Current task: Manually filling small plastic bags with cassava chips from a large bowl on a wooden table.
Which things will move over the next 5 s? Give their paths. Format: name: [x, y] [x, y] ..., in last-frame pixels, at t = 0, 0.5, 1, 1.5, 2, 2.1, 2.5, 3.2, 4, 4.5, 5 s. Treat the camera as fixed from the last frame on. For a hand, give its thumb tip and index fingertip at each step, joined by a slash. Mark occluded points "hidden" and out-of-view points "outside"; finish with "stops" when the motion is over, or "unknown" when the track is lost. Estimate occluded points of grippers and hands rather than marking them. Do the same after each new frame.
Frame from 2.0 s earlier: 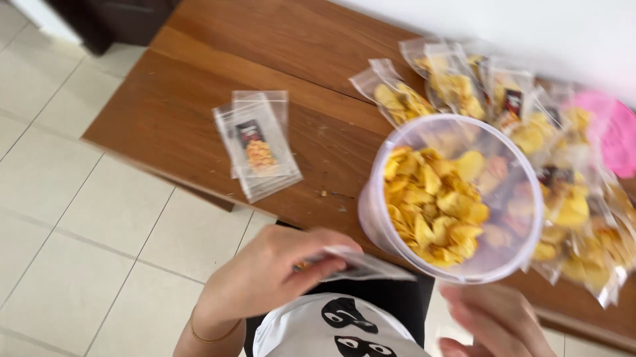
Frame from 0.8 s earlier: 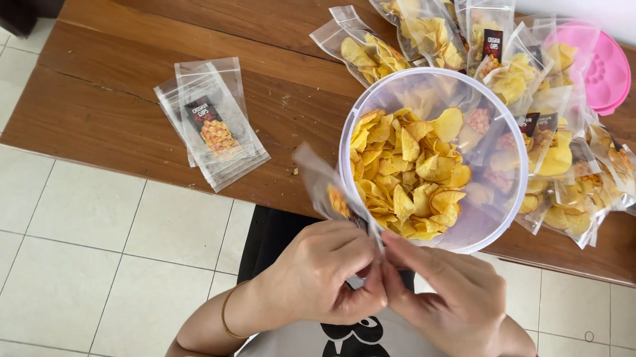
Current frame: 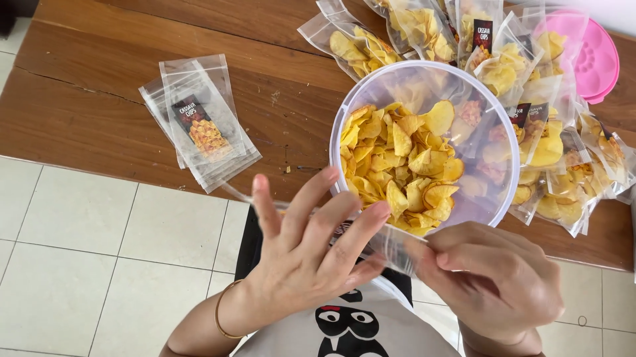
clear zip bag with cassava chips label: [343, 233] [305, 236] [291, 193] [303, 171] [312, 165] [321, 162] [320, 161] [313, 169] [315, 162] stops
yellow cassava chip: hidden hidden hidden hidden hidden hidden hidden hidden [424, 156] [349, 161] [332, 177]
left hand: [388, 254]/[381, 206] [361, 236]/[343, 212] [350, 216]/[320, 158] [366, 160]/[334, 124] [376, 175]/[341, 127] [375, 175]/[347, 121] [375, 175]/[347, 120] [382, 192]/[346, 125] [376, 181]/[343, 120] [383, 185]/[348, 120] [377, 180]/[348, 120]
right hand: [407, 237]/[448, 264] [366, 286]/[412, 172] [411, 162]/[397, 151] [434, 214]/[467, 176] [434, 164]/[430, 144] [432, 180]/[412, 155] [441, 166]/[429, 168] [445, 182]/[431, 153] [447, 163]/[440, 155] [412, 169]/[393, 169] [432, 142]/[399, 109]

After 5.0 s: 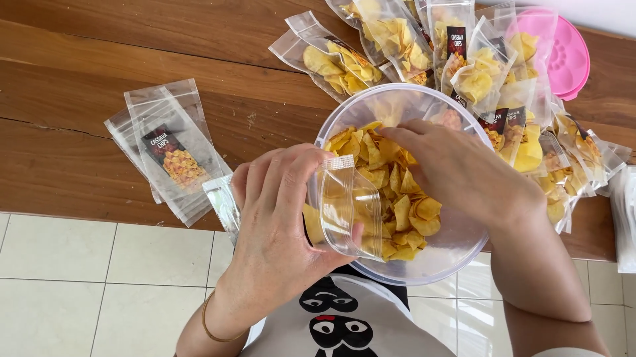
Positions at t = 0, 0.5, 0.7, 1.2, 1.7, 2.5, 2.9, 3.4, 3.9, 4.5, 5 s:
clear zip bag with cassava chips label: [300, 206] [295, 207] [296, 207] [296, 208] [291, 211] [297, 209] [296, 212] [291, 220] [316, 222] [304, 205] [306, 201]
large yellow cassava chips: hidden hidden [413, 174] [402, 183] [389, 200] [391, 194] [336, 218] hidden hidden hidden hidden
left hand: [363, 221]/[328, 163] [359, 222]/[323, 162] [358, 223]/[324, 165] [358, 225]/[324, 163] [368, 248]/[331, 160] [370, 240]/[333, 159] [371, 252]/[321, 159] [375, 249]/[338, 173] [379, 241]/[351, 187] [357, 207]/[307, 154] [358, 204]/[310, 151]
right hand: [417, 164]/[381, 131] [446, 173]/[430, 163] [429, 178]/[434, 152] [427, 186]/[418, 174] [409, 204]/[401, 212] [386, 196]/[402, 212] [420, 276]/[385, 259] [373, 334]/[335, 232] outside/[338, 252] [397, 197]/[411, 166] [413, 251]/[407, 234]

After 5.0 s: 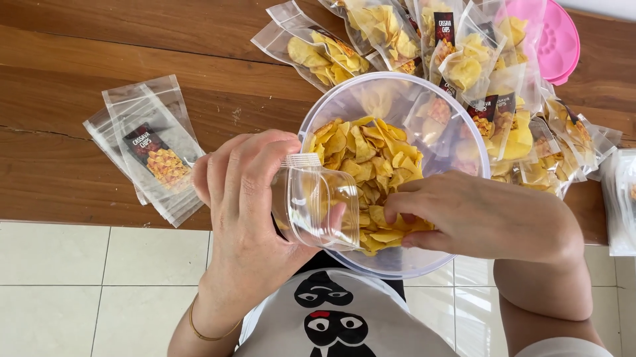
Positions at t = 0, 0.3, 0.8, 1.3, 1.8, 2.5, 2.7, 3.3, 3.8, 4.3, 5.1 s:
clear zip bag with cassava chips label: [290, 198] [287, 198] [273, 191] [277, 184] [285, 194] [262, 184] [275, 179] [284, 188] [282, 207] [357, 280] [403, 315]
long yellow cassava chips: hidden [390, 212] [419, 157] [428, 185] [404, 184] [309, 185] [308, 185] hidden hidden hidden hidden
round yellow cassava chip: hidden hidden hidden hidden hidden [404, 204] [404, 204] [417, 187] hidden hidden hidden
left hand: [345, 200]/[292, 146] [345, 200]/[294, 147] [338, 201]/[307, 135] [348, 217]/[311, 127] [333, 161]/[338, 145] [358, 178]/[271, 130] [358, 192]/[289, 125] [378, 210]/[316, 136] [353, 191]/[340, 163] outside/[322, 183] [394, 305]/[401, 280]
right hand: [406, 244]/[400, 227] [397, 205]/[406, 211] [441, 163]/[445, 154] [434, 204]/[447, 181] [405, 197]/[422, 199] [437, 159]/[444, 160] [406, 224]/[396, 179] [435, 199]/[482, 178] [355, 229]/[337, 203] [438, 257]/[442, 237] [425, 299]/[416, 276]

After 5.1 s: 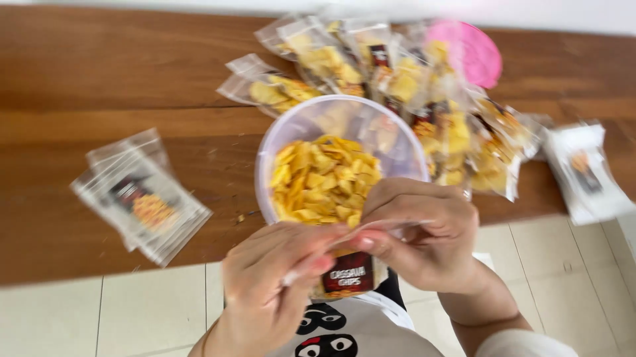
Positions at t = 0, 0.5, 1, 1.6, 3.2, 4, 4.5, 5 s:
clear zip bag with cassava chips label: [345, 264] [473, 276] [525, 218] [502, 140] hidden hidden hidden [473, 167]
clear zip bag with cassava chips label: [142, 201] [142, 201] [142, 201] [142, 201] [142, 201] [131, 200] [140, 238] [219, 327]
left hand: [333, 253]/[340, 237] [406, 275]/[426, 253] [564, 224]/[541, 164] [481, 170]/[463, 134] [101, 265]/[96, 260] [129, 219]/[63, 198] [85, 267]/[101, 236] [212, 334]/[200, 310]
right hand: [357, 245]/[355, 236] [557, 263]/[474, 243] [530, 264]/[522, 227] [490, 178]/[514, 154] [210, 307]/[207, 300] [138, 207]/[140, 204] [168, 279]/[170, 268] [268, 353]/[250, 322]

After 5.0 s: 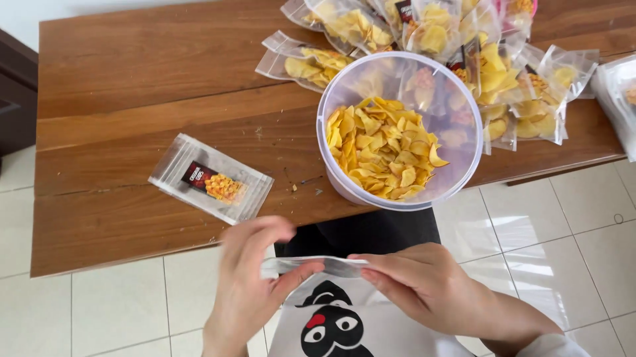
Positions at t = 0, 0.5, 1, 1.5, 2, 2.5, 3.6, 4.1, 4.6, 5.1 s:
clear zip bag with cassava chips label: [313, 267] [347, 249] [341, 240] [329, 220] [338, 224] [313, 226] [325, 233] [306, 197] [302, 214] [259, 203]
left hand: [315, 267]/[300, 250] [380, 283]/[338, 286] [374, 280]/[336, 273] [347, 251]/[329, 255] [371, 268]/[338, 253] [361, 227]/[369, 220] [360, 226]/[356, 211] [336, 201]/[304, 158] [343, 225]/[326, 164] [312, 222]/[265, 162]
right hand: [369, 277]/[350, 252] [362, 299]/[365, 286] [363, 294]/[345, 251] [355, 257]/[348, 231] [389, 231]/[394, 236] [361, 255]/[357, 227] [351, 248]/[349, 237] [365, 170]/[347, 144] [354, 170]/[346, 165] [354, 169]/[350, 160]

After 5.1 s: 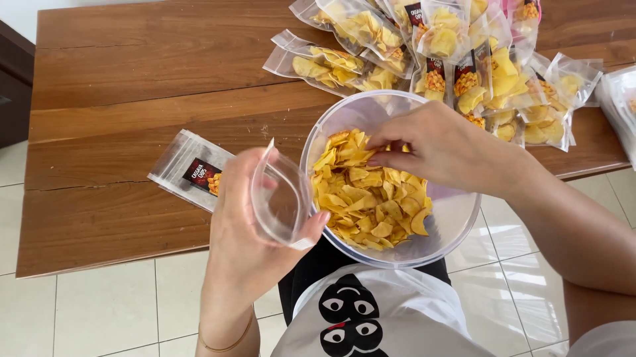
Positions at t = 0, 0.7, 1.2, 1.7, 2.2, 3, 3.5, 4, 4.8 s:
clear zip bag with cassava chips label: [278, 198] [320, 143] [322, 139] [324, 123] [327, 116] [270, 131] [300, 141] [299, 135] [319, 133]
handful of yellow cassava chips: hidden [405, 134] [406, 149] [376, 112] [382, 116] [286, 131] [295, 153] hidden hidden
handful of yellow cassava chips: hidden hidden hidden hidden hidden hidden hidden [380, 126] [375, 107]
left hand: [331, 221]/[284, 157] [376, 167]/[324, 104] [377, 162]/[362, 88] [393, 150]/[340, 68] [395, 159]/[354, 64] [350, 164]/[307, 89] [352, 163]/[295, 88] [355, 148]/[304, 81] [403, 149]/[333, 64]
right hand: [372, 168]/[367, 159] [406, 152]/[414, 143] [412, 148]/[404, 160] [378, 119]/[384, 117] [400, 111]/[400, 126] [391, 104]/[379, 100] [373, 155]/[354, 143] [375, 135]/[371, 127] [401, 97]/[391, 61]

